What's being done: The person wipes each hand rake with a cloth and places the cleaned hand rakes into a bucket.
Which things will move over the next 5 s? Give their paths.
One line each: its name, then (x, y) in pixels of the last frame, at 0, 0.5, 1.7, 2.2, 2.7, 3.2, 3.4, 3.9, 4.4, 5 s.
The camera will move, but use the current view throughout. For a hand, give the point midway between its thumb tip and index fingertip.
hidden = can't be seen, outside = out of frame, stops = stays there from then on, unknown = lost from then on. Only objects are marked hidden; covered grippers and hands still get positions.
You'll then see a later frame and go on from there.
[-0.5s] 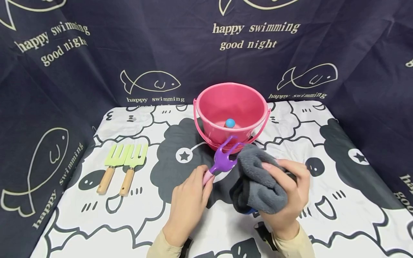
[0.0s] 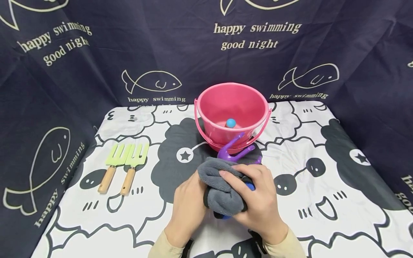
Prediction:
purple hand rake with pink handle: (226, 156) (229, 153) (223, 171) (224, 172) (222, 172) (221, 172) (219, 171) (217, 168) (225, 151) (216, 173)
gray and blue cloth: (223, 188) (224, 181) (249, 172) (254, 170) (260, 168) (263, 166) (266, 167) (245, 183) (224, 184) (235, 177)
right hand: (226, 184) (228, 177) (252, 163) (258, 161) (268, 158) (272, 156) (275, 156) (250, 178) (230, 179) (238, 170)

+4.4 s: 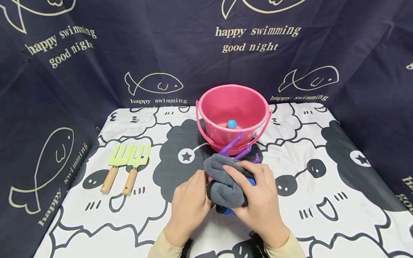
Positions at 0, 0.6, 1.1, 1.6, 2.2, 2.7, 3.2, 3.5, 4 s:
purple hand rake with pink handle: (226, 151) (217, 173) (221, 171) (218, 170) (205, 124) (227, 107) hidden hidden hidden
gray and blue cloth: (225, 183) (236, 176) (247, 172) (260, 164) (263, 167) (259, 168) (258, 167) stops
left hand: (213, 180) (218, 179) (218, 179) (215, 178) (197, 134) (222, 105) (231, 120) (236, 117) (233, 113)
right hand: (231, 178) (239, 169) (249, 164) (266, 155) (270, 156) (266, 158) (264, 158) stops

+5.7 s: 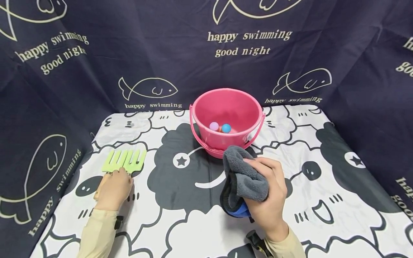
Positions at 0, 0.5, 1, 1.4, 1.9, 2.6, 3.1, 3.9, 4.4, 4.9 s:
green hand rake with wooden handle: (130, 171) (130, 167) (152, 161) (180, 165) (208, 160) (224, 154) (225, 155) (216, 178) (216, 178) (213, 176)
gray and blue cloth: (243, 180) (243, 180) (243, 180) (240, 181) (226, 190) (226, 187) (226, 186) (244, 175) (255, 168) (258, 166)
left hand: (128, 179) (129, 171) (150, 166) (187, 171) (213, 185) (217, 186) (218, 185) (222, 185) (221, 185) (219, 183)
right hand: (248, 171) (248, 171) (247, 171) (244, 172) (230, 186) (227, 181) (228, 179) (248, 167) (262, 158) (267, 157)

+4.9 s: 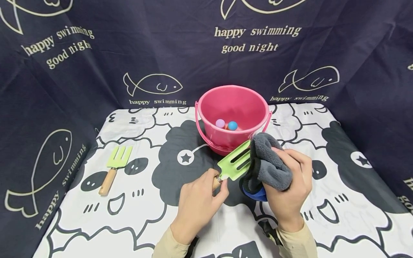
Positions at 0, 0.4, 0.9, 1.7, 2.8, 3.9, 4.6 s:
green hand rake with wooden handle: (225, 174) (218, 167) (219, 166) (225, 155) (236, 152) (224, 175) (223, 172)
gray and blue cloth: (266, 165) (270, 166) (251, 184) (226, 187) (236, 182) (266, 166) (268, 165)
left hand: (225, 181) (222, 173) (219, 172) (215, 180) (219, 180) (222, 180) (223, 178)
right hand: (275, 156) (282, 157) (256, 180) (228, 183) (240, 176) (275, 157) (277, 158)

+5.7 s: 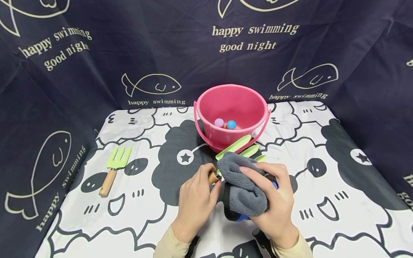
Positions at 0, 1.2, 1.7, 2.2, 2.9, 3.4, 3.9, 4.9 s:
green hand rake with wooden handle: (219, 170) (235, 152) (236, 152) (222, 174) (201, 142) (218, 102) (224, 110) (235, 127)
gray and blue cloth: (241, 185) (232, 182) (233, 181) (246, 175) (247, 179) (244, 179) stops
left hand: (221, 176) (217, 175) (220, 176) (220, 178) (199, 148) (216, 107) (224, 111) (230, 109)
right hand: (247, 182) (236, 177) (237, 175) (251, 169) (253, 175) (248, 175) stops

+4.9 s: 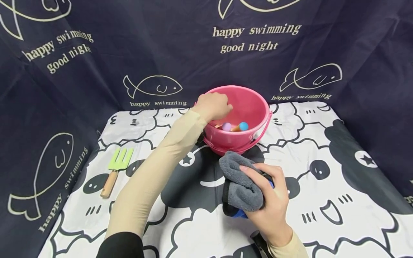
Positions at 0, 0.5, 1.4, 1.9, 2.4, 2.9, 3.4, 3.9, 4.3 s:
green hand rake with wooden handle: (116, 170) (116, 170) (117, 168) (113, 164) (145, 152) (203, 175) (224, 163) (226, 162) (227, 161)
gray and blue cloth: (241, 183) (243, 183) (243, 184) (243, 184) (243, 181) (233, 192) (226, 193) (228, 192) (230, 190)
left hand: (230, 110) (184, 118) (113, 171) (112, 168) (148, 155) (207, 181) (220, 187) stops
right hand: (246, 179) (247, 179) (249, 180) (247, 179) (247, 176) (234, 187) (228, 190) (231, 187) (233, 184)

